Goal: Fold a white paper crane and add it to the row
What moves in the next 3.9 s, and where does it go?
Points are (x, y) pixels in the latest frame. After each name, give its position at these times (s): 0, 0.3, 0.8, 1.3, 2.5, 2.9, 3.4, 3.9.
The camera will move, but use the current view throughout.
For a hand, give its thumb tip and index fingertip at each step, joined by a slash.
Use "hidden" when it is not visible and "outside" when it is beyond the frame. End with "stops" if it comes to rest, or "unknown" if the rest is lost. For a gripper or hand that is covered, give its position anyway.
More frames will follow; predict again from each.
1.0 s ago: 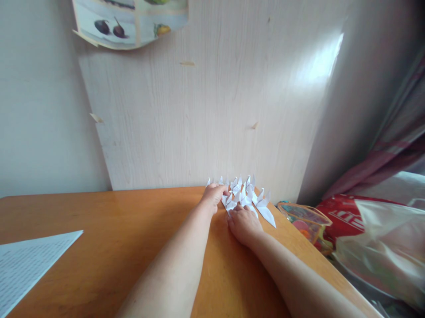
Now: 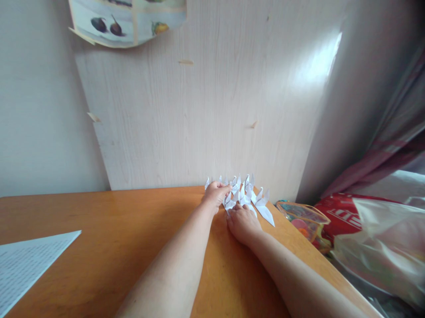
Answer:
right hand: (228, 215)/(229, 217) (228, 215)/(229, 217) (229, 216)/(229, 217) (228, 215)/(229, 217) (227, 214)/(229, 217) (226, 215)/(229, 216) (225, 215)/(229, 215) (214, 224)/(216, 226)

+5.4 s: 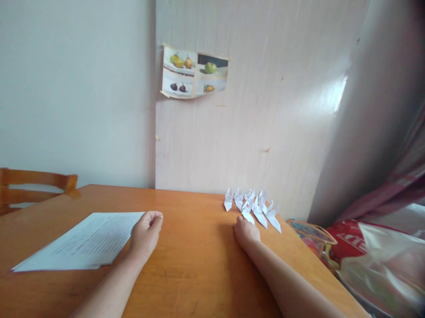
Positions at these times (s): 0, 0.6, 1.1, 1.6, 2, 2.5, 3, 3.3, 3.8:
left hand: (162, 217)/(161, 218) (162, 217)/(162, 218) (158, 215)/(157, 217) (152, 214)/(150, 215) (147, 213)/(145, 213) (131, 212)/(130, 212) (118, 221)/(116, 218) (125, 231)/(116, 227) (125, 233)/(120, 235)
right hand: (237, 225)/(237, 226) (231, 241)/(235, 247) (231, 243)/(235, 247) (231, 244)/(234, 248) (231, 245)/(235, 248) (231, 246)/(235, 248) (230, 247)/(237, 253) stops

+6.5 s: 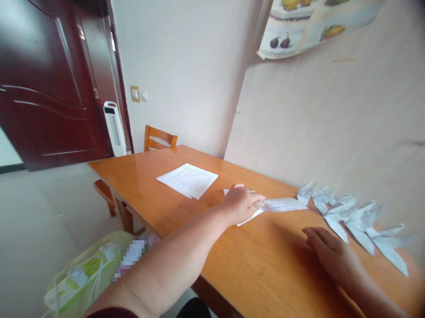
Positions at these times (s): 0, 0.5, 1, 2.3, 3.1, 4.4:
printed white paper sheet: (264, 204) (272, 219) (278, 218) (280, 217) stops
left hand: (264, 202)/(267, 202) (270, 215)/(274, 210) (269, 227)/(267, 208) (259, 243)/(263, 228) (260, 244)/(262, 229) (262, 239)/(263, 230)
right hand: (306, 232)/(304, 235) (304, 229)/(299, 221) (306, 231)/(296, 227) (318, 230)/(310, 228) (314, 232)/(307, 237) (311, 232)/(307, 239)

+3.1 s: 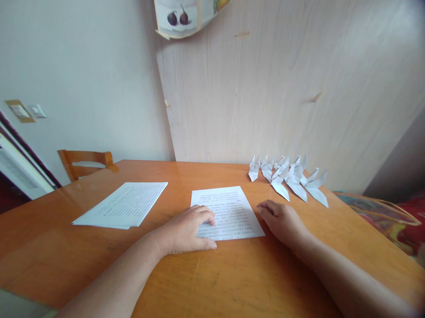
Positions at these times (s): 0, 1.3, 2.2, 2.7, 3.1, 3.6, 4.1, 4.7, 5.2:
printed white paper sheet: (223, 211) (224, 210) (220, 208) (223, 205) (224, 209) (231, 208) (233, 215) (226, 216) (231, 223)
left hand: (213, 248)/(214, 230) (213, 243)/(213, 231) (214, 236)/(215, 229) (213, 220)/(213, 215) (207, 210)/(208, 208) (204, 203)/(214, 196) (205, 203)/(214, 196) (208, 204)/(210, 196) (222, 227)/(231, 214)
right hand: (260, 208)/(258, 213) (258, 209)/(258, 216) (247, 217)/(246, 213) (250, 221)/(248, 227) (256, 212)/(257, 222) (265, 209)/(265, 188) (275, 213)/(271, 195) (244, 230)/(238, 219) (245, 242)/(243, 237)

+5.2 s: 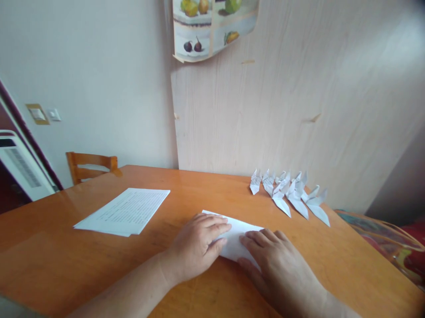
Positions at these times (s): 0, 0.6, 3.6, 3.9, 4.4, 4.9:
printed white paper sheet: (233, 237) (235, 243) (237, 249) stops
left hand: (224, 240)/(234, 227) (226, 251)/(239, 241) (225, 255)/(236, 243) stops
right hand: (246, 257)/(245, 253) (241, 273)/(241, 254) (254, 277)/(241, 258) (247, 275)/(241, 256) stops

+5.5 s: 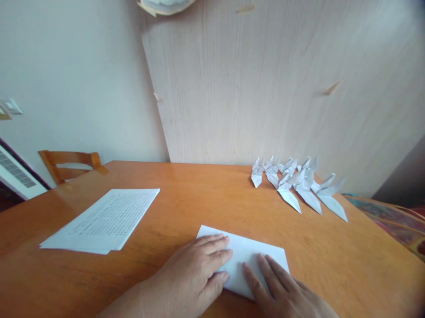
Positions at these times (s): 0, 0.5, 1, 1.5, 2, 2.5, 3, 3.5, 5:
printed white paper sheet: (240, 260) (241, 260) (241, 261) (240, 260) (240, 263) (240, 264) (242, 265) (239, 269) (239, 260)
left hand: (225, 276)/(239, 256) (227, 277)/(239, 257) (227, 279)/(238, 254) (228, 282)/(237, 249) stops

